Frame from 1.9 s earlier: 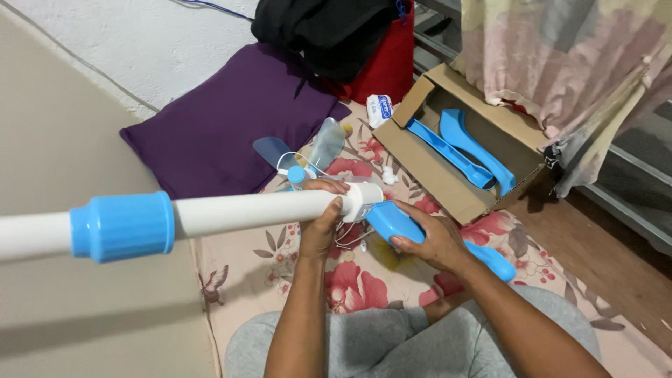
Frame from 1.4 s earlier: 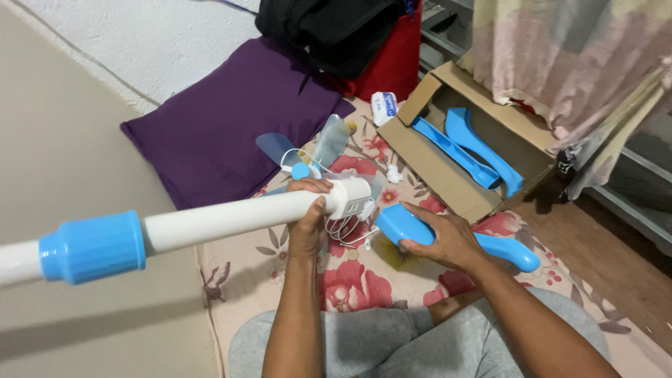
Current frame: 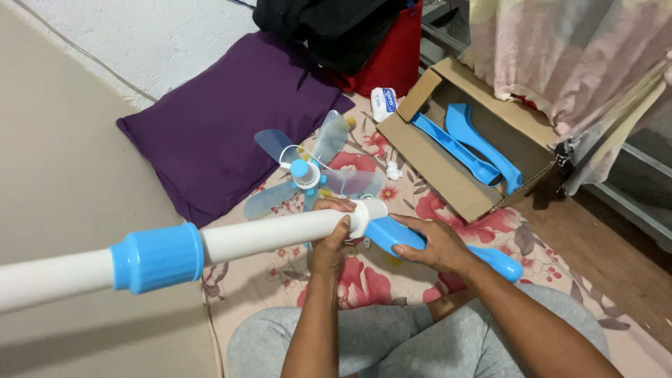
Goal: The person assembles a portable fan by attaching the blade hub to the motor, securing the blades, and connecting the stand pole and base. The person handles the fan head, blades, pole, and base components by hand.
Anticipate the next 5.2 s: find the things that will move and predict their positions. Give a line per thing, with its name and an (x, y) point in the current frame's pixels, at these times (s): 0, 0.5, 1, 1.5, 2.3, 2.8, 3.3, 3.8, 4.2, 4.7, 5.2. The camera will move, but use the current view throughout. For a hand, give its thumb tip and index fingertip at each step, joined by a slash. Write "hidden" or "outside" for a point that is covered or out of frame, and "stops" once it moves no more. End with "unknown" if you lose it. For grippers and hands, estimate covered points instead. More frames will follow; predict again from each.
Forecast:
white fan pole with blue collar: (173, 254) (194, 86) (293, 90) (288, 110) (246, 115) (293, 100) (341, 83) (360, 110) (328, 123) (312, 122) (325, 139)
curved blue plastic leg: (436, 248) (404, 242) (313, 249) (309, 255) (299, 259) (293, 262) (300, 278) (313, 282) (298, 285) stops
curved blue plastic leg: (455, 148) (455, 148) (455, 148) (455, 148) (451, 151) (446, 150) (423, 222) (393, 250) stops
left hand: (351, 219)/(341, 210) (362, 160)/(343, 139) (369, 183)/(361, 178) (372, 205)/(367, 200) (351, 211)/(342, 201) (360, 200)/(351, 186) (380, 204)/(370, 178) (401, 218)/(389, 189) (385, 215)/(373, 188) (387, 217)/(374, 191) (383, 212)/(371, 190)
right hand: (396, 254)/(393, 217) (379, 223)/(388, 190) (449, 173)/(450, 163) (488, 166)/(490, 163) (494, 175)/(492, 159) (480, 161)/(486, 156) (452, 225)/(458, 214) outside outside outside (185, 79)/(204, 33)

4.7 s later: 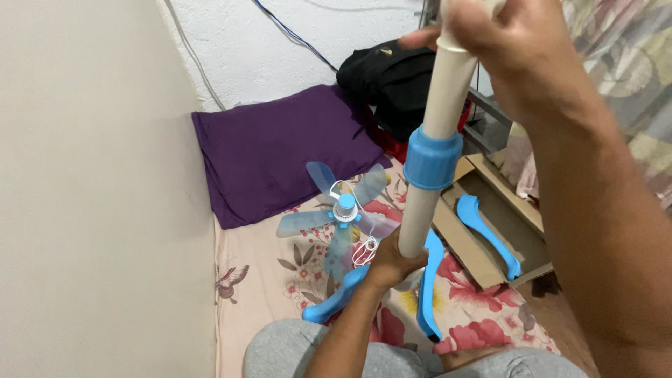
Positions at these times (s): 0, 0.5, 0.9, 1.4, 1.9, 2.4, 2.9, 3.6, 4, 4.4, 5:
white fan pole with blue collar: (430, 163) (421, 179) (390, 170) (324, 154) (315, 151) (320, 156) (323, 160) (317, 166) (355, 170) (317, 170) (326, 182)
curved blue plastic leg: (338, 297) (337, 294) (334, 289) (342, 271) (341, 273) (344, 271) (349, 268) (346, 277) (345, 277) (345, 278) (349, 297)
curved blue plastic leg: (428, 286) (428, 286) (427, 278) (452, 247) (423, 265) (421, 275) (420, 277) (422, 278) (418, 277) (418, 284) (431, 281)
left hand: (428, 257)/(419, 234) (425, 252)/(417, 232) (419, 245)/(410, 234) (378, 218)/(367, 203) (374, 213)/(364, 206) (376, 215)/(367, 209) (377, 217)/(368, 213) (379, 223)/(373, 218) (389, 228)/(379, 221) (371, 220)/(365, 216) (388, 233)/(381, 226)
right hand: (449, 23)/outside (408, 114)/(413, 93) (425, 249)/(442, 243) (448, 258)/(448, 240) (420, 279)/(429, 259) (414, 287)/(414, 265) (411, 287)/(412, 268) (411, 284)/(417, 265) (409, 287)/(414, 263) (405, 292)/(407, 267) (418, 289)/(415, 262)

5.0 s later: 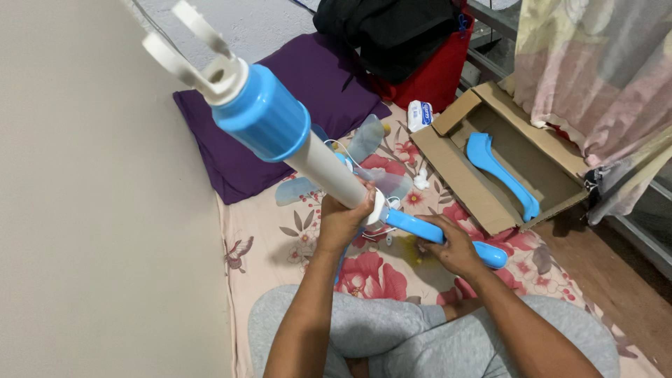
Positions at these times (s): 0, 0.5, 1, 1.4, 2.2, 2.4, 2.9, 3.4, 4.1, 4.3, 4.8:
white fan pole with blue collar: (297, 150) (283, 156) (277, 161) (265, 155) (269, 172) (272, 171) (271, 169) (284, 173) (294, 180) (285, 185) (252, 175)
left hand: (374, 195)/(367, 188) (368, 195)/(362, 189) (368, 198)/(361, 192) (363, 199)/(356, 192) (364, 203)/(356, 194) (366, 203)/(357, 195) (365, 204)/(357, 195) (369, 206)/(359, 197) (372, 208)/(363, 197) (369, 208)/(360, 199) (365, 209)/(354, 200)

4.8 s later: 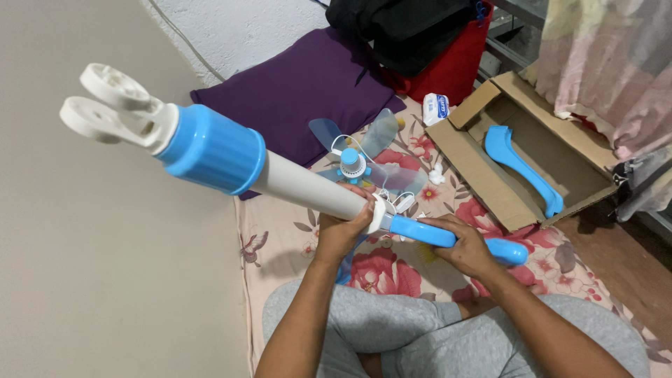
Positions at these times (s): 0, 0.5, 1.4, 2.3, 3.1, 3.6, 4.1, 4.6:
white fan pole with blue collar: (260, 170) (274, 183) (257, 172) (369, 87) (353, 75) (254, 25) (276, 7) (383, 71)
curved blue plastic leg: (345, 270) (344, 275) (354, 269) (372, 236) (339, 210) hidden hidden hidden
curved blue plastic leg: (452, 239) (450, 237) (458, 244) (473, 220) (441, 227) (378, 211) (333, 193) (316, 223)
curved blue plastic leg: (523, 170) (523, 170) (523, 170) (523, 170) (523, 170) (519, 160) (525, 152) (491, 223)
left hand: (375, 205)/(364, 196) (376, 203)/(363, 196) (382, 204)/(369, 194) (413, 157)/(400, 137) (403, 144)/(384, 130) (357, 116)/(349, 104) (351, 106)/(344, 90) (381, 184)/(391, 149)
right hand: (437, 254)/(421, 221) (436, 251)/(423, 219) (432, 253)/(422, 219) (447, 230)/(453, 204) (443, 215)/(431, 200) (533, 187)/(549, 171) (538, 177)/(561, 167) (534, 245)/(524, 235)

